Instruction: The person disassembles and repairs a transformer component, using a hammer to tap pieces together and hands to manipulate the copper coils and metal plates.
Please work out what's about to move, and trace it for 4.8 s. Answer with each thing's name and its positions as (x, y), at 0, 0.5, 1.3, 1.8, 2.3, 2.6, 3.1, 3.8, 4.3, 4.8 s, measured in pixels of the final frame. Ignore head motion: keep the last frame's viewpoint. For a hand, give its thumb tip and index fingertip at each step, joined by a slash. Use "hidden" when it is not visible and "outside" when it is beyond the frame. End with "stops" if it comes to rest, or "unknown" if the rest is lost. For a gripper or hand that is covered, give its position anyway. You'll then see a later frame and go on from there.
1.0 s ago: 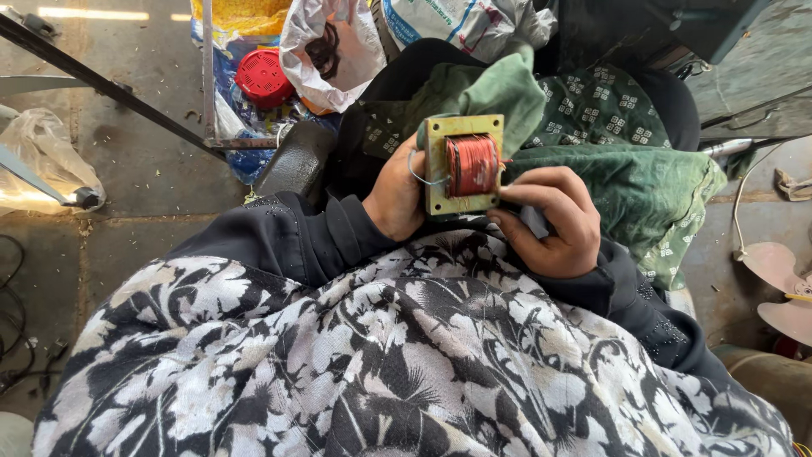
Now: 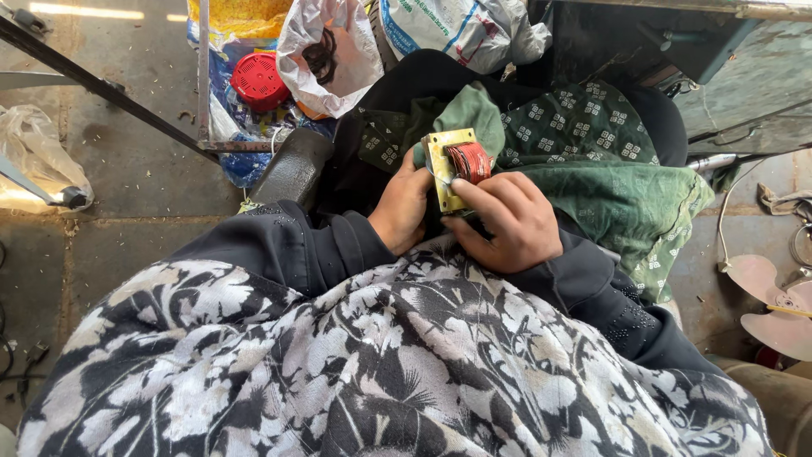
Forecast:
transformer with copper coil: (458, 168) (447, 158) (468, 223) (451, 204) (456, 216) (449, 204) (457, 218) (453, 210) (463, 217) (458, 213)
plain green cloth rag: (467, 117) (458, 114) (474, 158) (469, 146) (479, 154) (485, 154) (482, 155) (473, 147) stops
yellow-handled screwdriver: hidden hidden hidden (481, 212) (490, 222) (491, 244) (485, 223) (491, 219) (495, 216) (492, 224)
left hand: (434, 165)/(445, 142) (435, 175)/(430, 143) (461, 201)/(482, 197) (436, 191)/(456, 194) (448, 206)/(462, 207) (440, 185)/(461, 195) (448, 199)/(464, 207) (443, 188)/(464, 200) (452, 214)/(463, 211) (448, 195)/(464, 199)
right hand: (454, 220)/(460, 189) (439, 203)/(457, 199) (565, 176)/(538, 131) (532, 262)/(495, 217) (547, 269)/(496, 219) (546, 279)/(500, 240) (541, 277)/(497, 225) (614, 250)/(579, 217) (536, 266)/(507, 211) (556, 256)/(516, 212)

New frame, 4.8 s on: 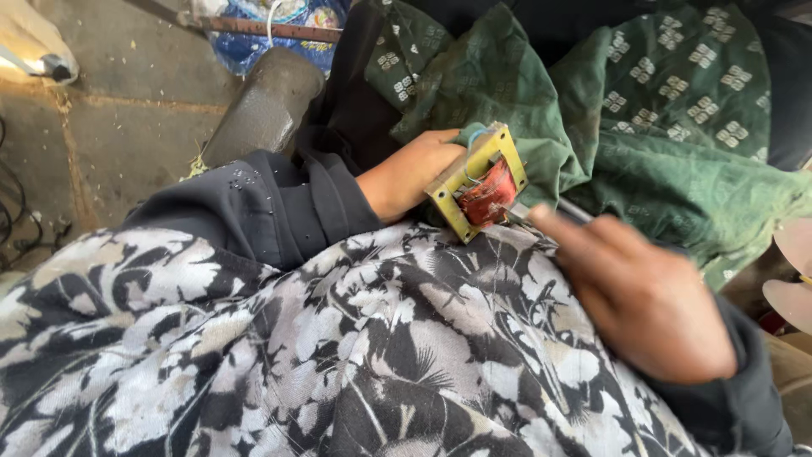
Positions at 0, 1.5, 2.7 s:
transformer with copper coil: (480, 185) (516, 166) (465, 23)
plain green cloth rag: (514, 102) (496, 111) (464, 108)
dark metal hammer: (575, 212) (532, 218) (503, 252)
left hand: (472, 162)/(491, 169) (484, 167)/(493, 122) (438, 17)/outside
right hand: (592, 266)/(557, 207) (544, 207)/(538, 174) (546, 231)/(565, 176)

